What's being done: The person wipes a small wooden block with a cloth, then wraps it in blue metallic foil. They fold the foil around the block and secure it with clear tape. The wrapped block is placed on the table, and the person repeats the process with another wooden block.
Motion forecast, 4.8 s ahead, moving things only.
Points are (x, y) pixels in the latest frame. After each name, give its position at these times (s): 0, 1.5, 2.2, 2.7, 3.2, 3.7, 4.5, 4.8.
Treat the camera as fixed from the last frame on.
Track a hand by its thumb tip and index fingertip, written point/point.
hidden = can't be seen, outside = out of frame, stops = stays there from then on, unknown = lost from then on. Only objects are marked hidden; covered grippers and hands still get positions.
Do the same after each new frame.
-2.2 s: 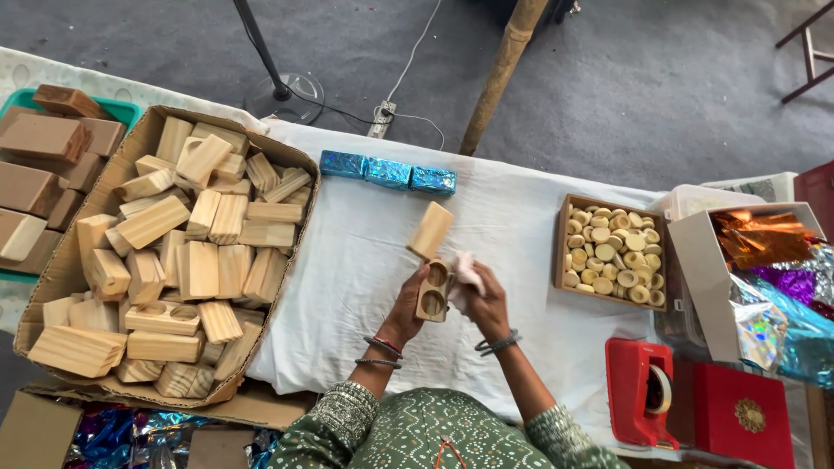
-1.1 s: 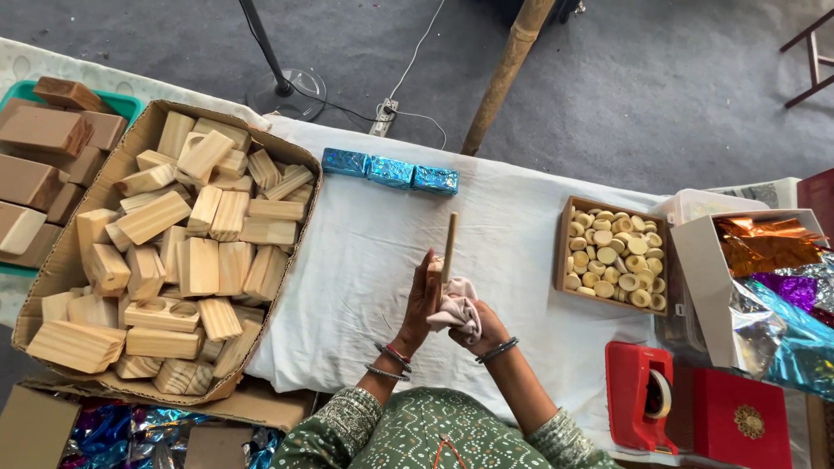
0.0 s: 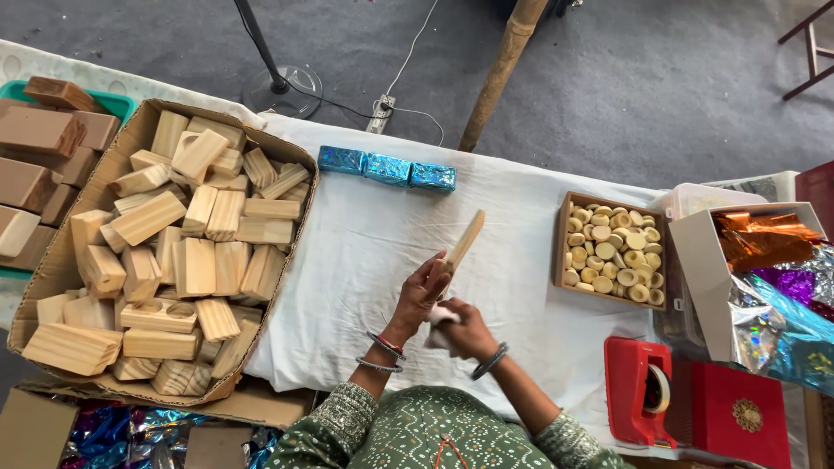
wooden block with two holes and swivel lid: (447, 267) (447, 270) (458, 293) (452, 291) (437, 290) (446, 294) (421, 307) (438, 302)
pale pink wiping cloth: (442, 319) (474, 302) (494, 273) (497, 279) (474, 307) (465, 291) (452, 298) (464, 287)
left hand: (449, 273)/(447, 256) (441, 272)/(447, 273) (452, 281)/(474, 282) (440, 283)/(448, 267) (428, 281)/(430, 265) (447, 302)/(446, 277) (429, 288)/(435, 287) (443, 291)/(449, 284)
right hand: (440, 322)/(436, 305) (454, 304)/(478, 278) (473, 284)/(489, 259) (506, 283)/(512, 262) (480, 307)/(477, 291) (463, 301)/(460, 286) (466, 308)/(453, 301) (462, 307)/(455, 297)

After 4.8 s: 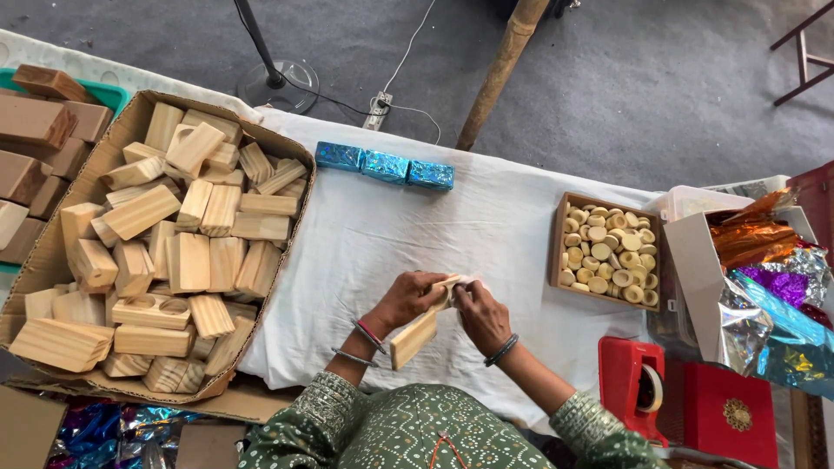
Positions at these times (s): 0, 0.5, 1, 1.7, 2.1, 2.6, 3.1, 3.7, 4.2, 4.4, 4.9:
wooden block with two holes and swivel lid: (437, 300) (443, 264) (440, 292) (438, 279) (438, 278) (413, 267) (400, 266) (423, 282) (428, 295) (434, 285) (424, 296)
pale pink wiping cloth: (463, 285) (491, 296) (469, 297) (457, 310) (434, 326) (446, 313) (471, 325) (468, 287) (454, 275) (446, 299) (458, 295)
left hand: (442, 288)/(447, 282) (433, 267)/(431, 244) (427, 268)/(449, 273) (429, 277)/(440, 256) (429, 266)/(448, 272) (400, 258)/(422, 254) (373, 258)/(394, 248) (401, 260)/(428, 265) (424, 271)/(447, 281) (433, 277)/(439, 255) (413, 270)/(434, 270)
right hand: (460, 305)/(454, 295) (504, 279)/(495, 274) (465, 288)/(466, 285) (454, 284)/(442, 282) (434, 318)/(427, 301) (458, 297)/(448, 293) (467, 322)/(468, 314) (473, 282)/(472, 269) (440, 295)/(438, 276) (451, 284)/(447, 277) (451, 292)/(451, 285)

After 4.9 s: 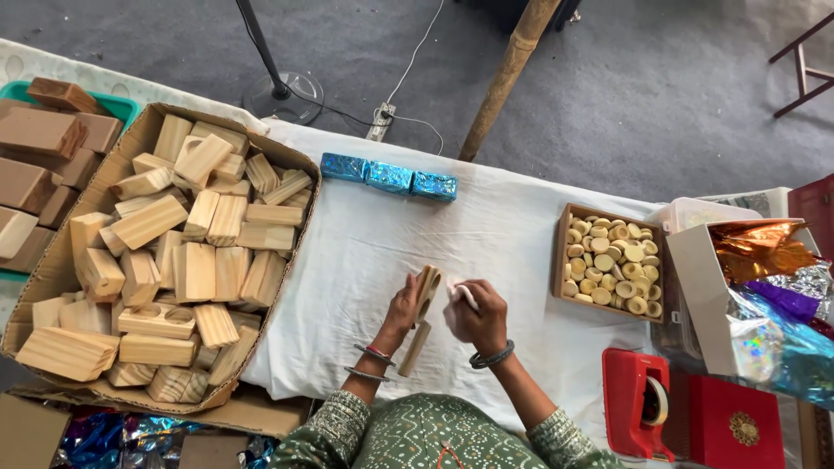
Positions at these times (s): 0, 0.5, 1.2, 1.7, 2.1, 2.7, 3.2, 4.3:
wooden block with two holes and swivel lid: (425, 300) (436, 299) (437, 310) (425, 296) (417, 278) (426, 277) (423, 289) (425, 303)
pale pink wiping cloth: (459, 298) (463, 292) (474, 291) (453, 315) (437, 303) (433, 310) (428, 331) (468, 284)
left hand: (414, 273)/(434, 274) (438, 288)/(447, 295) (426, 273)/(450, 294) (433, 295)/(427, 265) (410, 280)/(424, 262) (414, 274)/(429, 269) (411, 270)/(430, 284) (408, 282)/(437, 293)
right hand: (452, 296)/(452, 289) (465, 277)/(458, 275) (463, 285)/(462, 284) (458, 294)/(452, 300) (435, 307)/(445, 291) (423, 334)/(426, 313) (428, 337)/(421, 329) (475, 281)/(469, 275)

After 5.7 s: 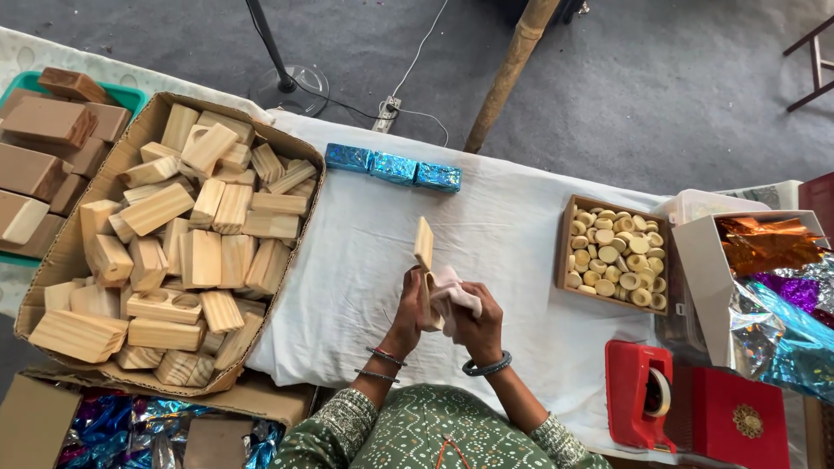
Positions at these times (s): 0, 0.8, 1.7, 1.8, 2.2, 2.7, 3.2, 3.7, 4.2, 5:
wooden block with two holes and swivel lid: (427, 289) (424, 281) (444, 327) (439, 333) (437, 293) (431, 300) (428, 301) (428, 298) (413, 300) (429, 289)
pale pink wiping cloth: (452, 297) (454, 322) (463, 289) (460, 289) (503, 279) (456, 299) (459, 277) (454, 269) (431, 287) (421, 310)
left hand: (412, 272)/(435, 271) (407, 265)/(422, 264) (449, 308)/(459, 296) (446, 315)/(458, 301) (438, 317)/(427, 276) (427, 318)/(420, 281) (423, 317)/(418, 279) (419, 322)/(411, 280) (405, 322)/(394, 293) (399, 316)/(399, 289)
right hand: (450, 302)/(453, 289) (452, 341)/(454, 319) (471, 305)/(478, 281) (453, 311)/(454, 288) (502, 282)/(510, 273) (455, 314)/(453, 292) (461, 290)/(451, 271) (466, 277)/(461, 255) (444, 292)/(437, 278) (428, 327)/(414, 310)

